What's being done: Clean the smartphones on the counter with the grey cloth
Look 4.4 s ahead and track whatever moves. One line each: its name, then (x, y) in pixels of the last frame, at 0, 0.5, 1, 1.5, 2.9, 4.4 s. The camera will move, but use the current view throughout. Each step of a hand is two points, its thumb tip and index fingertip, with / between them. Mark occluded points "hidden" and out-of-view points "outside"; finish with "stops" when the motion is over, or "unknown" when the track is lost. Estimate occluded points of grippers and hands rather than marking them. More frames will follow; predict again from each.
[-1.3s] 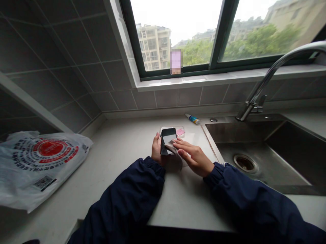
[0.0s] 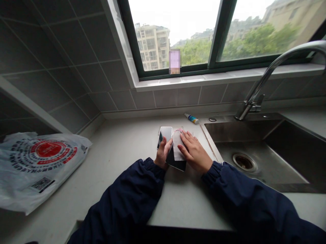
black smartphone with square corners: (177, 155) (172, 143) (178, 156) (176, 154) (179, 154) (178, 156)
grey cloth: (179, 146) (172, 150) (178, 150) (180, 146) (178, 149) (180, 145)
left hand: (166, 135)/(181, 133) (159, 132)/(173, 131) (170, 135)/(183, 134) (167, 134)/(181, 132) (166, 135)/(181, 132) (175, 141)/(186, 139)
right hand: (177, 146)/(178, 134) (172, 162)/(166, 148) (174, 153)/(172, 138) (178, 146)/(178, 134) (174, 153)/(173, 135) (179, 145)/(181, 130)

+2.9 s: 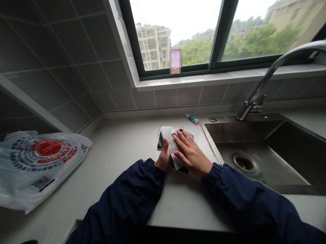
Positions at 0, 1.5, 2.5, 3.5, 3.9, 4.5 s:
black smartphone with square corners: (179, 155) (178, 156) (178, 155) (174, 148) (174, 148) (171, 144)
grey cloth: (178, 149) (180, 145) (181, 142) (178, 143) (177, 140) (171, 145)
left hand: (166, 135)/(181, 132) (176, 141)/(187, 139) (172, 141)/(182, 136) (168, 136)/(178, 132) (165, 134)/(177, 130) (155, 133)/(174, 131)
right hand: (174, 153)/(173, 135) (179, 145)/(181, 130) (183, 140)/(184, 127) (178, 146)/(177, 132) (177, 149)/(177, 132) (173, 159)/(168, 161)

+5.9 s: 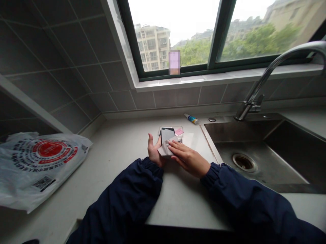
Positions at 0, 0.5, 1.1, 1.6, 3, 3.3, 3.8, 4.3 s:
black smartphone with square corners: (168, 140) (170, 141) (168, 140) (171, 146) (163, 139) (168, 140) (175, 143) (175, 157)
grey cloth: (168, 148) (170, 149) (168, 149) (174, 142) (166, 153) (168, 151) (170, 149) (174, 147)
left hand: (151, 134)/(169, 131) (152, 134)/(171, 132) (151, 132)/(170, 131) (156, 132)/(176, 132) (148, 133)/(166, 130) (151, 133)/(169, 130) (160, 135)/(178, 133) (166, 136)/(184, 139)
right hand: (173, 157)/(166, 147) (171, 158)/(165, 148) (173, 158)/(167, 147) (175, 150)/(174, 136) (173, 159)/(165, 153) (171, 164)/(163, 152) (173, 155)/(169, 141) (178, 148)/(176, 133)

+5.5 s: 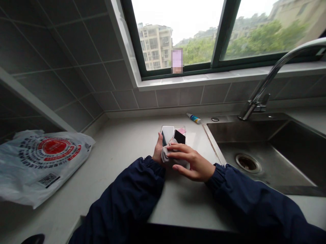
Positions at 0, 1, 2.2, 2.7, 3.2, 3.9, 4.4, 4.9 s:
black smartphone with square corners: (178, 144) (179, 158) (172, 144) (174, 142) (174, 141) (180, 137) (181, 139) (183, 139)
grey cloth: (171, 152) (179, 147) (176, 139) (176, 148) (186, 162) (188, 157) stops
left hand: (160, 133)/(180, 141) (170, 136)/(189, 142) (161, 130)/(176, 130) (162, 131)/(175, 131) (162, 132)/(176, 131) (170, 136)/(165, 129) (171, 144)/(166, 134) (167, 137)/(158, 130)
right hand: (174, 168)/(166, 156) (183, 145)/(179, 134) (183, 144)/(180, 135) (185, 145)/(180, 144) (178, 146)/(184, 156) (184, 140)/(189, 149) (186, 141)/(187, 147) (183, 151)/(185, 137)

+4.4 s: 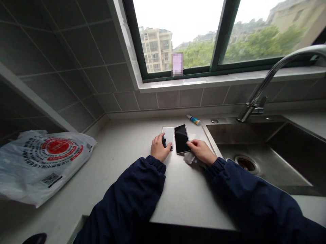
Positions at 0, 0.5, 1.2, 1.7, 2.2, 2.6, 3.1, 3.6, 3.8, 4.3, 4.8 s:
black smartphone with rounded corners: (168, 138) (170, 138) (171, 139) (166, 136) (165, 135) (166, 135) (170, 138) (175, 142) (177, 144) stops
grey cloth: (191, 159) (188, 158) (189, 158) (188, 157) (188, 157) (189, 153) (186, 145) (187, 141) (188, 142) (189, 143) (189, 149)
left hand: (172, 144)/(167, 135) (167, 137)/(159, 131) (171, 142)/(162, 132) (162, 138)/(156, 131) (160, 135)/(159, 129) (159, 133)/(164, 129) (163, 135)/(171, 128) (168, 137)/(178, 135) (170, 139)/(181, 138) (170, 138)/(180, 138) (168, 138)/(180, 139)
right hand: (186, 142)/(187, 147) (183, 152)/(185, 138) (184, 151)/(184, 140) (185, 151)/(184, 140) (185, 151)/(185, 139) (185, 143)/(184, 139) (186, 140)/(186, 136) (188, 137)/(191, 134) (188, 137)/(191, 135) (185, 141)/(188, 132) (182, 142)/(180, 144)

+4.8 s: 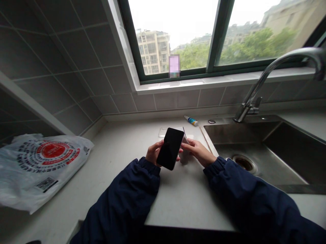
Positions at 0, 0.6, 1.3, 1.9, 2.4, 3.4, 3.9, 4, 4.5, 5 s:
black smartphone with rounded corners: (170, 148) (168, 145) (167, 144) (173, 156) (171, 158) (172, 157) (173, 157) (173, 157) (170, 155) (169, 153)
grey cloth: (186, 150) (186, 148) (186, 147) (178, 144) (174, 149) (178, 148) (178, 148) (178, 148) (173, 149) (170, 149)
left hand: (165, 139)/(177, 141) (162, 138)/(173, 137) (161, 136)/(172, 134) (163, 135)/(182, 140) (163, 133)/(181, 137) (162, 134)/(183, 138) (163, 133)/(184, 137) (163, 133)/(184, 137) (163, 136)/(180, 138) (161, 135)/(178, 136)
right hand: (179, 144)/(178, 146) (182, 141)/(187, 144) (187, 136)/(186, 137) (178, 155)/(176, 148) (173, 159)/(167, 147) (175, 153)/(174, 136) (174, 156)/(175, 136) (174, 157)/(174, 136) (171, 165)/(168, 144) (170, 170)/(164, 149)

